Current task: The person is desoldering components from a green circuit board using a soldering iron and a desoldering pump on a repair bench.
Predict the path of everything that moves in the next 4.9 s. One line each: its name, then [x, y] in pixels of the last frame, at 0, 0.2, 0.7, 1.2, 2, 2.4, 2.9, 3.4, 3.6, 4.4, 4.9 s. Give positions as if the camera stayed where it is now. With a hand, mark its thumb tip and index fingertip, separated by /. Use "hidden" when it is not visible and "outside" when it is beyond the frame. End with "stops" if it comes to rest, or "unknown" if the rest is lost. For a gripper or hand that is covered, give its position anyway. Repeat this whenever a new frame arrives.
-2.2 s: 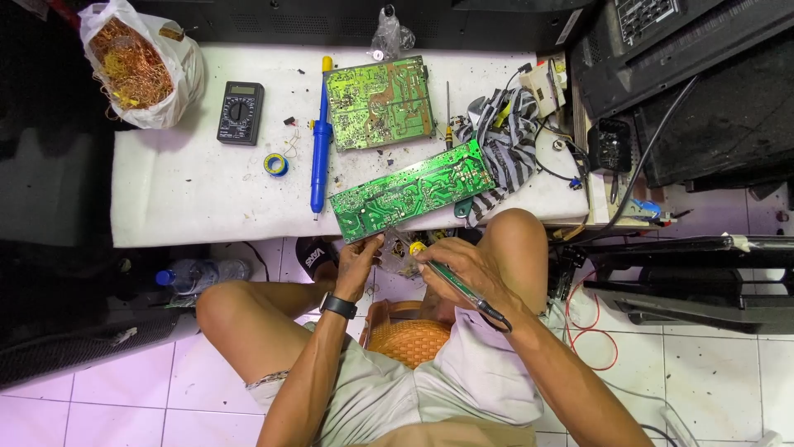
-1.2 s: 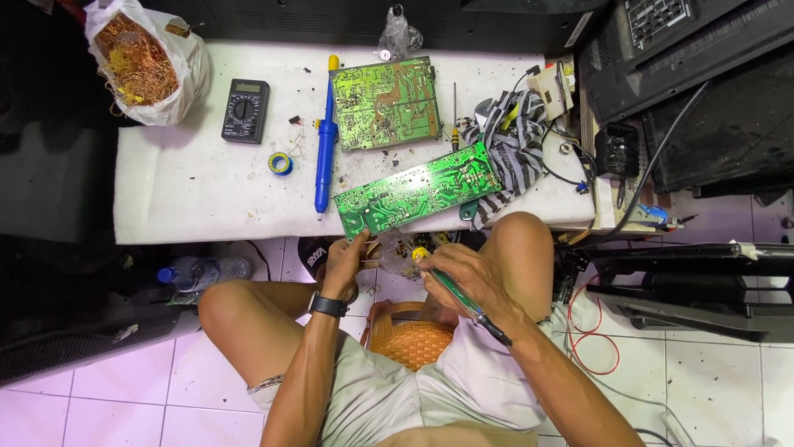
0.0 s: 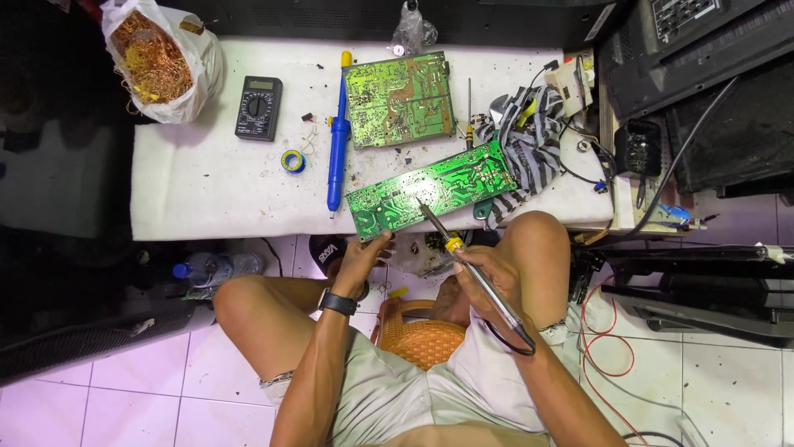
long green circuit board: [431, 190] [433, 192] [433, 192] [433, 192] [387, 145] [323, 199] [350, 196] [362, 213] [370, 217] [404, 226] [397, 235]
soldering iron with yellow collar: [468, 262] [470, 261] [453, 255] [475, 220] [505, 184] [413, 166] [414, 153] stops
left hand: [376, 235]/[375, 241] [403, 236]/[406, 246] [292, 273]/[367, 209] [414, 261]/[396, 233] [391, 206]/[353, 162] [281, 220]/[347, 176] [322, 232]/[386, 180] [356, 250]/[405, 197] [348, 243]/[405, 198] [372, 225]/[434, 206] [370, 234]/[429, 215]
right hand: [456, 267]/[456, 257] [460, 264]/[458, 253] [432, 275]/[439, 251] [455, 240]/[469, 215] [489, 202]/[520, 172] [437, 191]/[411, 164] [462, 274]/[468, 221] [426, 315]/[443, 279] [422, 331]/[451, 284] [441, 288]/[462, 249] [436, 301]/[441, 266]

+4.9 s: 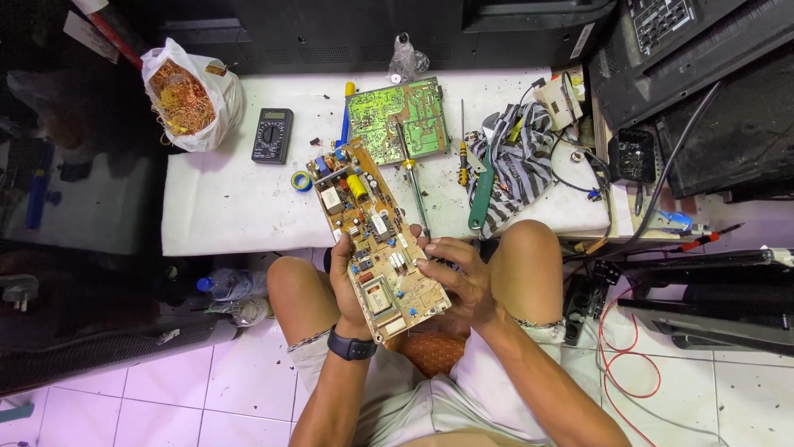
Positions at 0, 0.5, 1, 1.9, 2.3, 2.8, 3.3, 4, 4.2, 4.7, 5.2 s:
long green circuit board: [375, 236] [390, 262] [393, 254] [395, 214] [392, 232] [395, 235] [396, 240] [331, 199] [358, 191] [403, 200] [402, 199]
soldering iron with yellow collar: [412, 175] [412, 175] [412, 175] [412, 175] [412, 175] [412, 175] [412, 175] [444, 180] [476, 170] [443, 207] [429, 221]
left hand: [353, 236]/[410, 220] [339, 237]/[407, 244] [328, 218]/[352, 203] [362, 176]/[387, 171] [348, 172]/[368, 168] [359, 178]/[366, 185] [337, 194]/[350, 192] [298, 197]/[308, 196] [318, 194]/[323, 197] [350, 196]/[341, 211] [339, 201]/[348, 194]
right hand: [415, 298]/[417, 265] [411, 283]/[409, 257] [420, 212]/[428, 216] [427, 211]/[420, 205] [425, 220]/[415, 219] [422, 221]/[413, 220] [415, 219]/[407, 214] [439, 199]/[438, 186] [470, 206]/[460, 189] [430, 236]/[436, 214] [428, 230]/[427, 212]

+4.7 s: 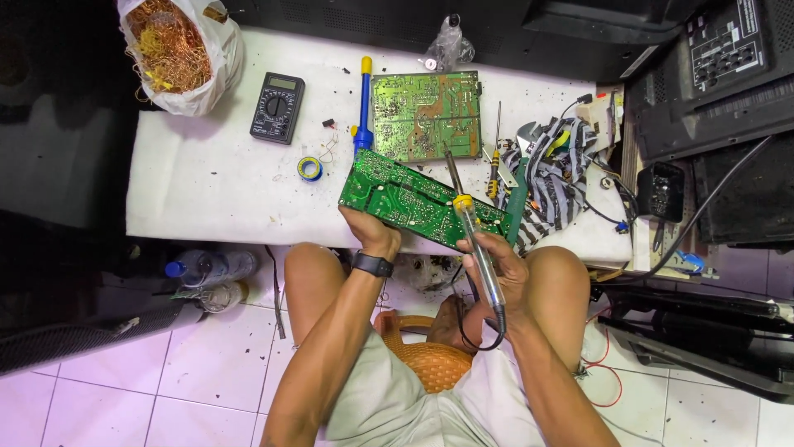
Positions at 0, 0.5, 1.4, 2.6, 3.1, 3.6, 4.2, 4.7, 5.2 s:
long green circuit board: [424, 206] [437, 213] [438, 217] [440, 224] stops
soldering iron with yellow collar: [470, 222] [454, 235] [457, 237] [444, 244] [438, 261] [429, 264] [428, 266] [430, 262] [433, 256]
left hand: [362, 192]/[347, 206] [357, 202]/[366, 194] [360, 225]/[359, 199] [358, 238]/[359, 205] [356, 238]/[357, 206] stops
right hand: [463, 259]/[474, 236] [470, 257]/[467, 234] [471, 258]/[473, 231] [453, 261]/[454, 235] [448, 273]/[445, 256] [440, 273]/[436, 258] [434, 273]/[431, 260] [438, 269]/[433, 256] [442, 258]/[436, 246]

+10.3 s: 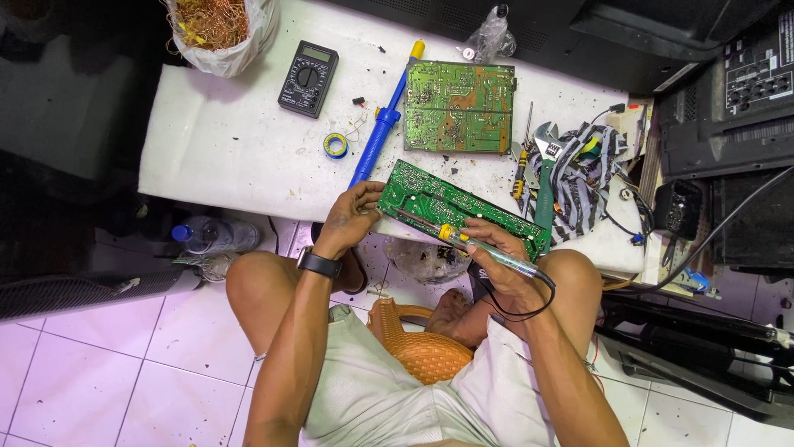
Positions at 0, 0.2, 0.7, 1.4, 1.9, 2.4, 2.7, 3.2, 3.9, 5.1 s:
soldering iron with yellow collar: [465, 240] [464, 238] [454, 235] [440, 232] [448, 223] [436, 231] [436, 228] [438, 224] [449, 225] [449, 223]
left hand: [379, 217]/[384, 187] [380, 216]/[385, 186] [377, 216]/[386, 186] [370, 211]/[378, 193] [374, 207]/[379, 202] stops
right hand: [467, 245]/[465, 230] [466, 245]/[463, 228] [453, 245]/[449, 229] [432, 245]/[430, 230] [444, 233]/[442, 220] [430, 244]/[425, 226] [429, 241]/[424, 224] [428, 234]/[427, 220] [444, 232]/[440, 221] [444, 229]/[438, 217]

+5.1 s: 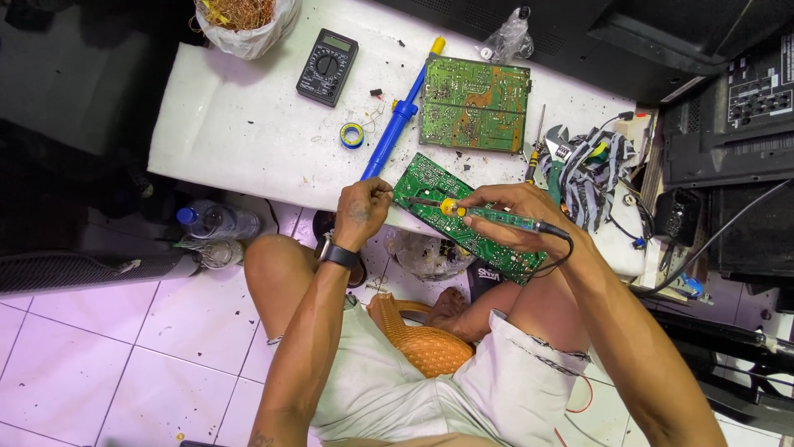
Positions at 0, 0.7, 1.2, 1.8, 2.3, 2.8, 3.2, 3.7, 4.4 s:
soldering iron with yellow collar: [471, 212] [470, 220] [473, 229] [475, 231] [477, 221] [475, 214] [477, 209] [479, 216] [479, 229]
blue desoldering pump: [403, 112] [403, 113] [385, 114] [246, 173] [250, 182] [251, 184] [248, 187] [234, 193] [343, 171]
left hand: [389, 196]/[393, 191] [391, 163]/[387, 148] [373, 151]/[364, 138] [244, 188]/[228, 183] [250, 180]/[246, 181] [256, 177]/[252, 177] [263, 175]/[258, 179] [258, 196]/[228, 199] [370, 188]/[362, 193]
right hand: [468, 218]/[460, 207] [465, 226]/[459, 217] [469, 235]/[462, 223] [469, 239]/[461, 222] [470, 225]/[459, 219] [472, 218]/[463, 211] [474, 216]/[465, 209] [477, 222]/[468, 211] [479, 237]/[474, 225]

